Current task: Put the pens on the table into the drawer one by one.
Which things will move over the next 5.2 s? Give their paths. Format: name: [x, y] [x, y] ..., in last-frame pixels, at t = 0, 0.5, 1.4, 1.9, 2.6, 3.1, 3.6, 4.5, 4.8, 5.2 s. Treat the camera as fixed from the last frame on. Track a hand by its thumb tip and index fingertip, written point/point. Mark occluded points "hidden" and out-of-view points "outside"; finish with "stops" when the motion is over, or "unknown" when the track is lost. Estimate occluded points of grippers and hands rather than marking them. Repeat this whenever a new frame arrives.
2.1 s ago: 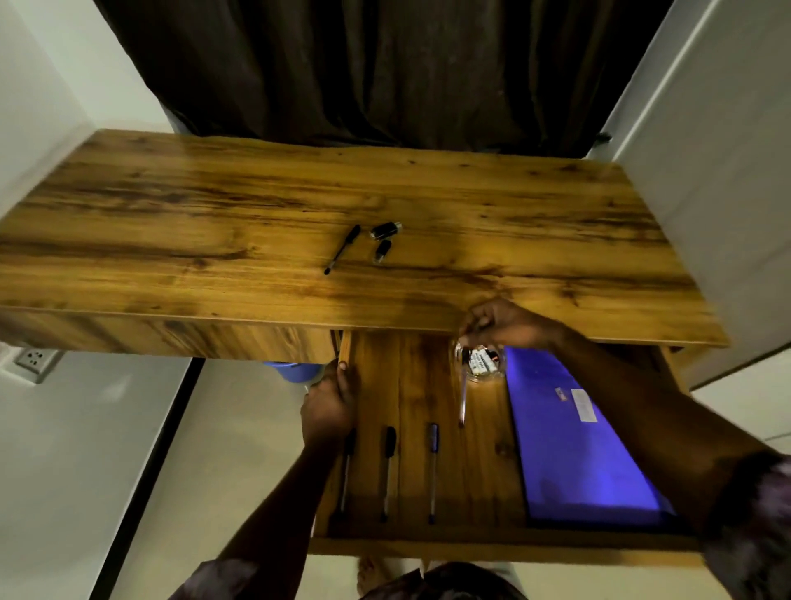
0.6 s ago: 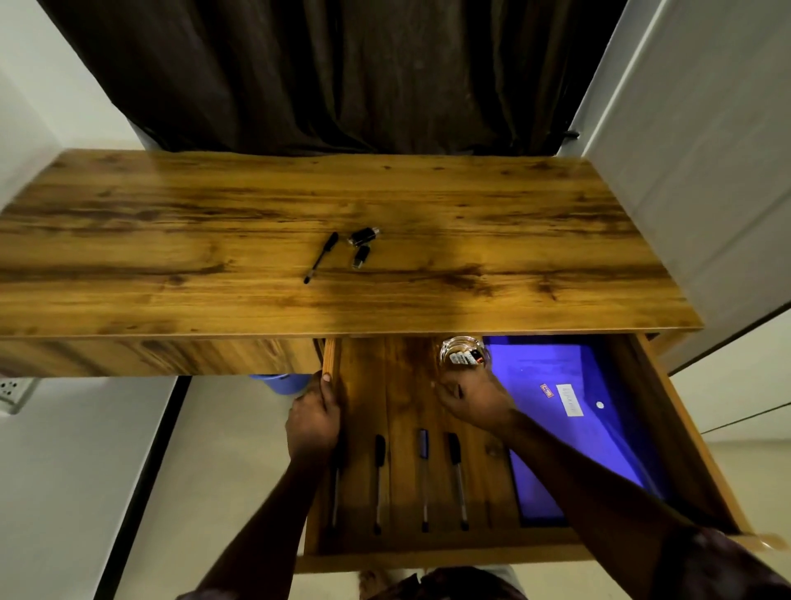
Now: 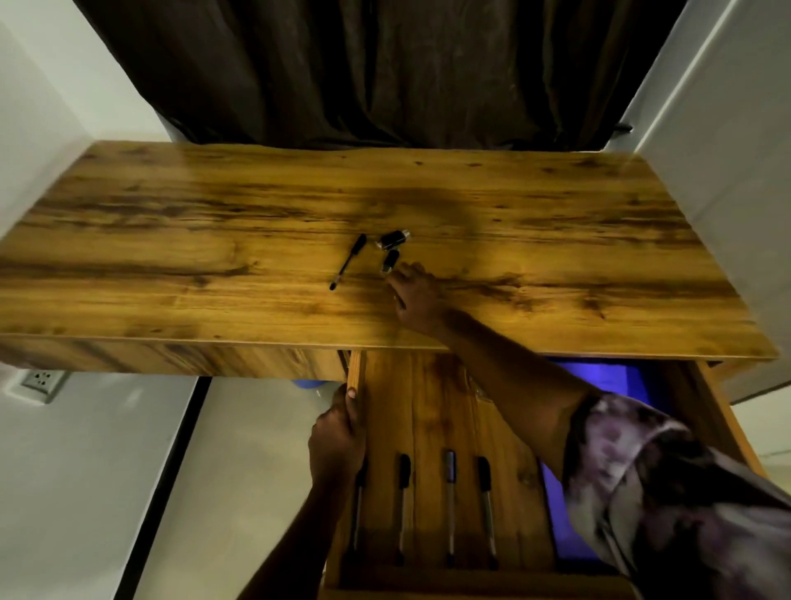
black-capped pen: [349, 261] [345, 263] [449, 373] [522, 465] [517, 500] [521, 511] [520, 510] [521, 500] stops
left hand: [352, 390]/[352, 388] [353, 394]/[350, 384] [352, 390]/[352, 391] [353, 397]/[353, 405] [352, 397]/[351, 403] [352, 398]/[352, 407] [354, 397]/[351, 407] [352, 395]/[352, 403] [350, 395]/[352, 396] [349, 392]/[349, 386]
right hand: [397, 299]/[390, 278] [353, 266]/[352, 254] [436, 371]/[427, 321] [511, 458]/[510, 413] [509, 492]/[511, 434] [506, 511]/[515, 445] [521, 485]/[530, 452] [522, 435]/[527, 444] [450, 333]/[456, 332] [382, 282]/[380, 243]

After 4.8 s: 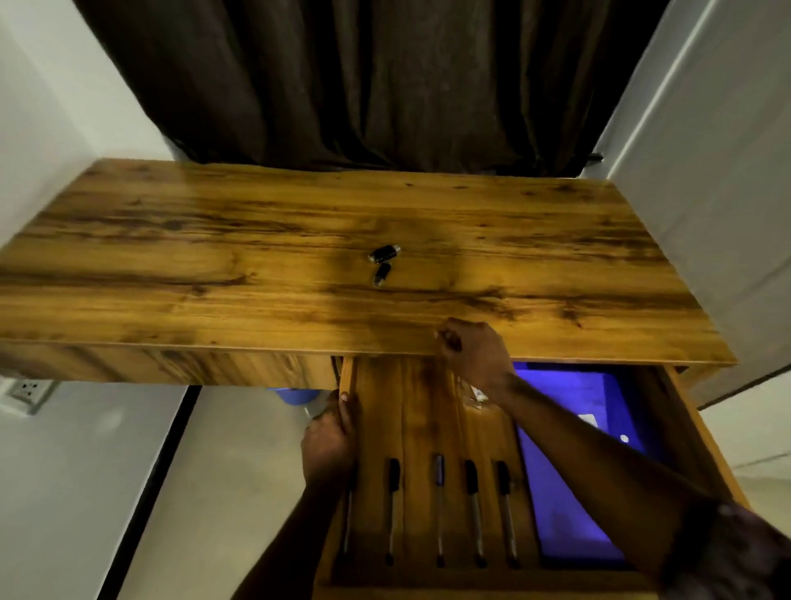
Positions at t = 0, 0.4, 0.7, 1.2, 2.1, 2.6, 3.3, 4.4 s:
small black flash drive: [382, 273] [379, 277] [402, 297] [441, 340] [430, 393] stops
wide black and silver flash drive: [384, 254] [384, 254] [384, 254] [384, 254] [384, 254] [384, 254] [391, 311] [390, 397]
right hand: [438, 338]/[443, 338] [373, 292]/[372, 256] [395, 302]/[395, 285] [440, 355]/[431, 335] [421, 403]/[420, 377] [398, 279]/[400, 274] [373, 324]/[381, 297] [378, 408]/[377, 369]

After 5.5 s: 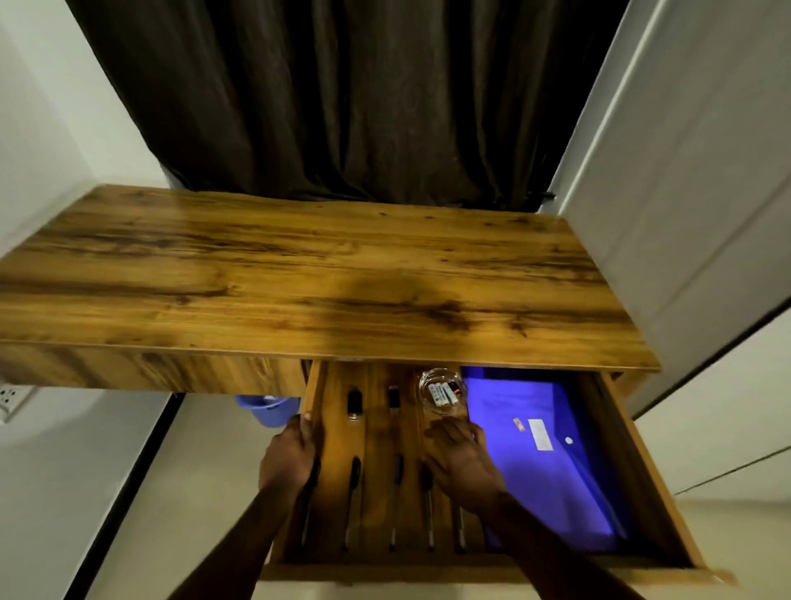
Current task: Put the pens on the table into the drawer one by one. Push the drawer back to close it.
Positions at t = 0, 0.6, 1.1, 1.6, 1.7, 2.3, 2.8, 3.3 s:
wooden desk drawer: [477, 473] [477, 473] [477, 473] [477, 473] [463, 423] [462, 392] [489, 383] [494, 374]
left hand: [306, 416]/[311, 432] [360, 564]/[307, 519] [384, 560]/[319, 500] [382, 462]/[334, 448] [387, 437]/[333, 416] [394, 395]/[378, 341] [395, 373]/[377, 343] [399, 374]/[384, 337]
right hand: [426, 458]/[426, 439] [528, 553]/[533, 529] [519, 570]/[524, 499] [502, 484]/[514, 423] [500, 465]/[514, 410] [488, 394]/[494, 354] [481, 375]/[479, 350] [480, 369]/[482, 343]

